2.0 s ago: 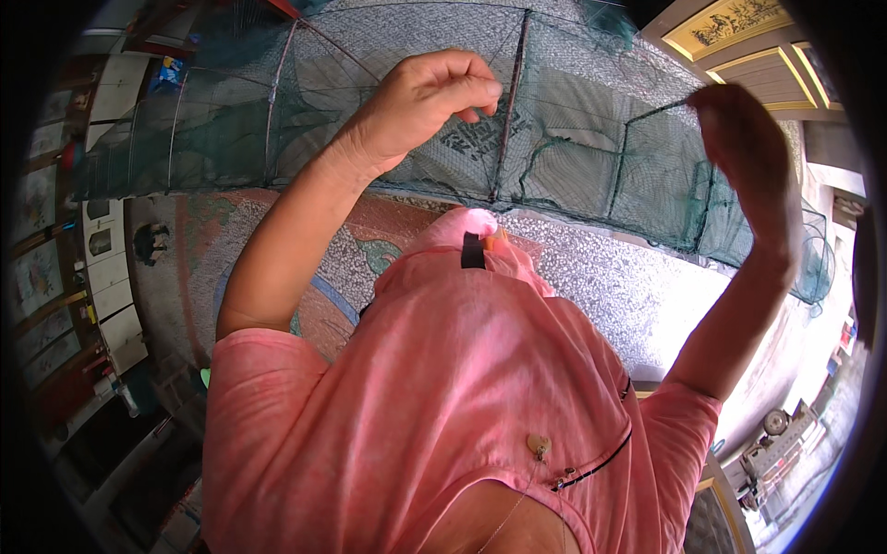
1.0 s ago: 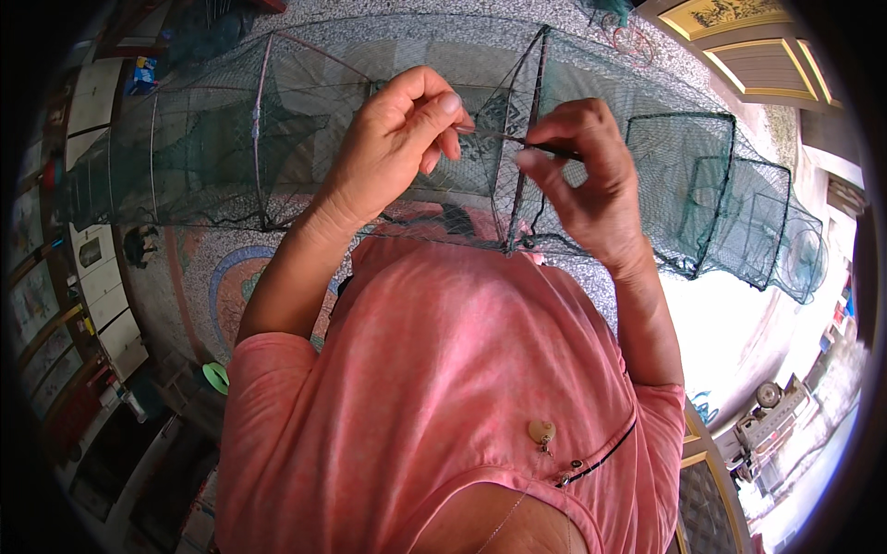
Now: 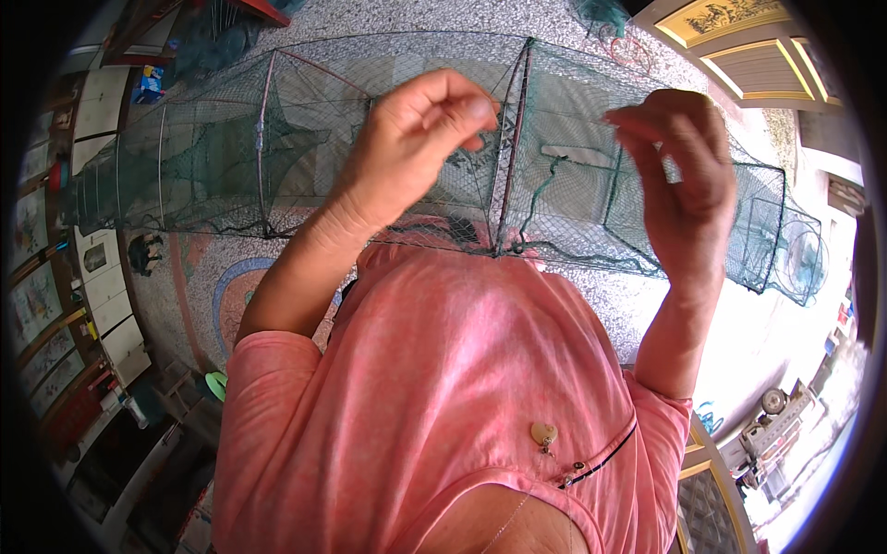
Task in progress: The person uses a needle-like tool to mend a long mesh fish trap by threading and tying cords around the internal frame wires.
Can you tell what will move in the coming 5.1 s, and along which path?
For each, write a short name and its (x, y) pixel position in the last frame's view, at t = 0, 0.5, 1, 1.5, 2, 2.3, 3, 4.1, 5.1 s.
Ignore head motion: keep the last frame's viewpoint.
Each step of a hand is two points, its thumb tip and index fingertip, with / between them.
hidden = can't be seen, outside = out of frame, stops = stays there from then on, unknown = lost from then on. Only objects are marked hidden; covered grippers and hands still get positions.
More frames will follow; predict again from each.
dark netting needle: (626, 122) (553, 141) (517, 133) (695, 109) (660, 152) (621, 129) (603, 117) hidden (556, 124)
left hand: (491, 114)/(496, 121) (489, 122)/(497, 130) (463, 95)/(467, 113) (521, 159)/(532, 147) (514, 142)/(511, 145) (561, 120)/(568, 51) (535, 103)/(532, 119) (526, 104)/(523, 121) (481, 94)/(487, 110)
right hand: (626, 131)/(625, 120) (556, 153)/(556, 143) (495, 148)/(501, 123) (738, 110)/(713, 77) (664, 160)/(655, 147) (642, 143)/(617, 113) (667, 141)/(664, 119) (698, 121)/(673, 113) (559, 135)/(557, 122)

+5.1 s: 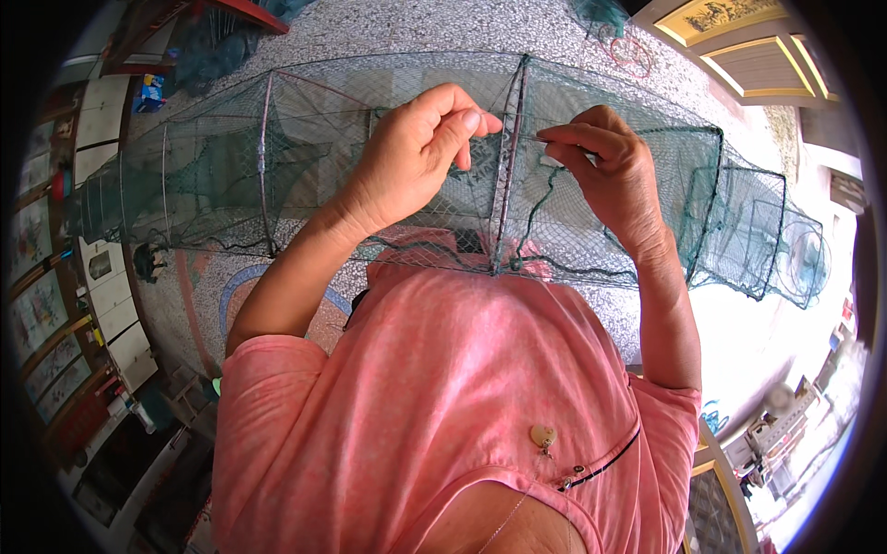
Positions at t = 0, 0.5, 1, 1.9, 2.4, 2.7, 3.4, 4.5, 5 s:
dark netting needle: (552, 140) (501, 131) (801, 187) (554, 128) (518, 86) (764, 76) (560, 115) (746, 94) (563, 105)
left hand: (475, 115)/(482, 130) (456, 98)/(466, 118) (518, 143)/(527, 131) (476, 93)/(479, 112) (482, 94)/(483, 101) (522, 148)/(535, 127) (481, 70)/(488, 87) (519, 103)/(526, 101) (483, 63)/(491, 85)
right hand: (555, 151)/(553, 139) (497, 137)/(507, 121) unknown

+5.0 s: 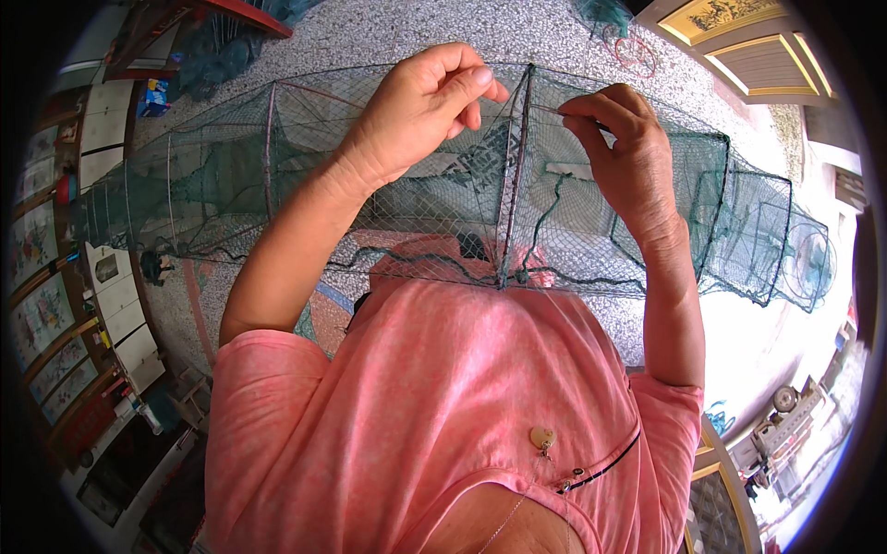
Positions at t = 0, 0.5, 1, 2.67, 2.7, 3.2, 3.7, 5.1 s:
dark netting needle: (571, 115) (529, 106) (695, 83) (547, 96) (549, 98) (539, 5) (801, 136) (555, 103)
left hand: (490, 74)/(498, 96) (466, 60)/(474, 82) (524, 124)/(535, 113) (475, 46)/(480, 66) (472, 43)/(479, 64) (513, 70)/(510, 74) (526, 46)/(528, 61) (515, 69)/(512, 70)
right hand: (574, 120)/(572, 113) (513, 116)/(525, 100) (757, 52)/outside (536, 104)/(546, 90) (529, 101)/(539, 90) outside (787, 90)/(792, 65) (543, 104)/(555, 95)

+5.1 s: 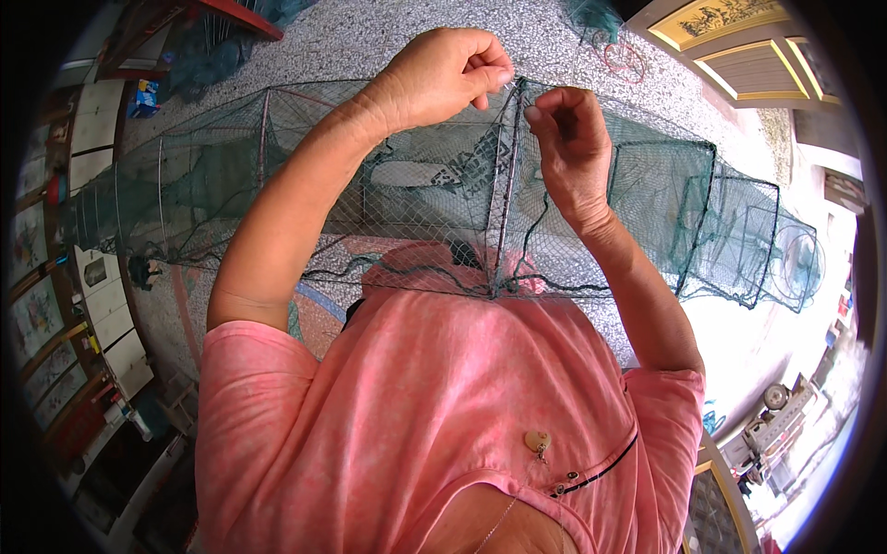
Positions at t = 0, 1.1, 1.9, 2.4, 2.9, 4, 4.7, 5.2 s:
dark netting needle: (543, 111) (760, 93) (522, 80) (508, 20) hidden (497, 81) (565, 86) (621, 96)
left hand: (504, 77)/(501, 79) (504, 46)/(513, 58) (504, 56)/(504, 68) (479, 33)/(491, 40) (518, 69)/(538, 57) (492, 129)/(497, 125) (519, 126)/(538, 70) (523, 24)/(523, 35)

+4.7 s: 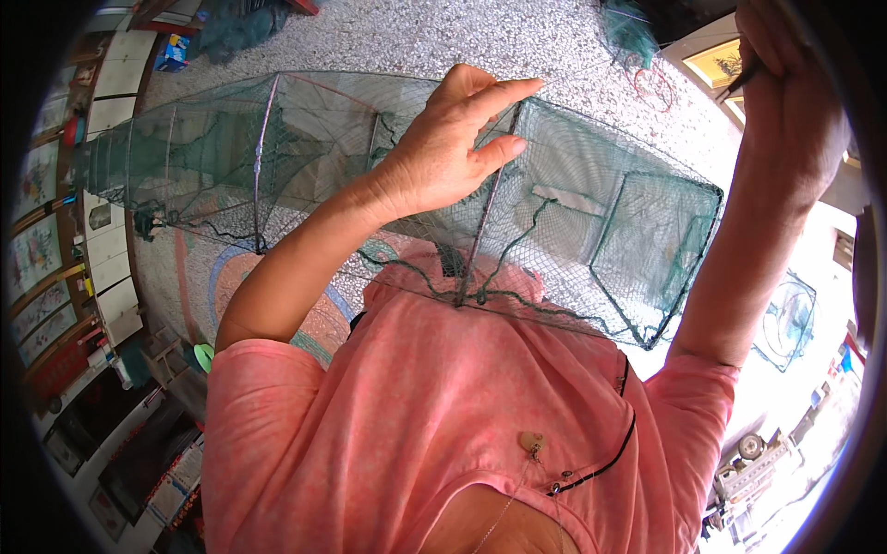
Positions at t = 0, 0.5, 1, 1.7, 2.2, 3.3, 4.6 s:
dark netting needle: (569, 111) (624, 130) (567, 134) (558, 20) hidden (590, 88) (586, 113)
left hand: (517, 143)/(545, 90) (540, 40)/(539, 52) (542, 69)/(545, 78) (545, 76)/(557, 79) (572, 71)/(567, 85) (563, 55)/(572, 65) (593, 84)/(590, 90)

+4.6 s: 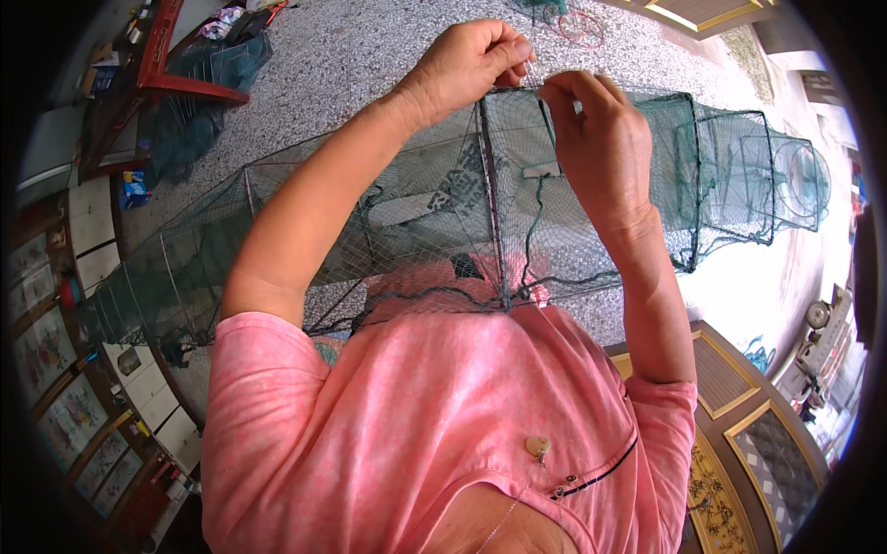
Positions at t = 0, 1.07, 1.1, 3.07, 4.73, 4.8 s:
dark netting needle: (541, 83) (770, 143) (753, 172) hidden (795, 147) (761, 147)
left hand: (533, 54)/(533, 60) (564, 85)/(551, 92) (560, 78)/(548, 86) (592, 64)/(586, 74) (604, 83)/(606, 84) (599, 66)/(596, 71)
right hand: (544, 96)/(551, 93) (778, 115)/(763, 97) (757, 116)/(745, 95) (804, 118)/(806, 100) unknown

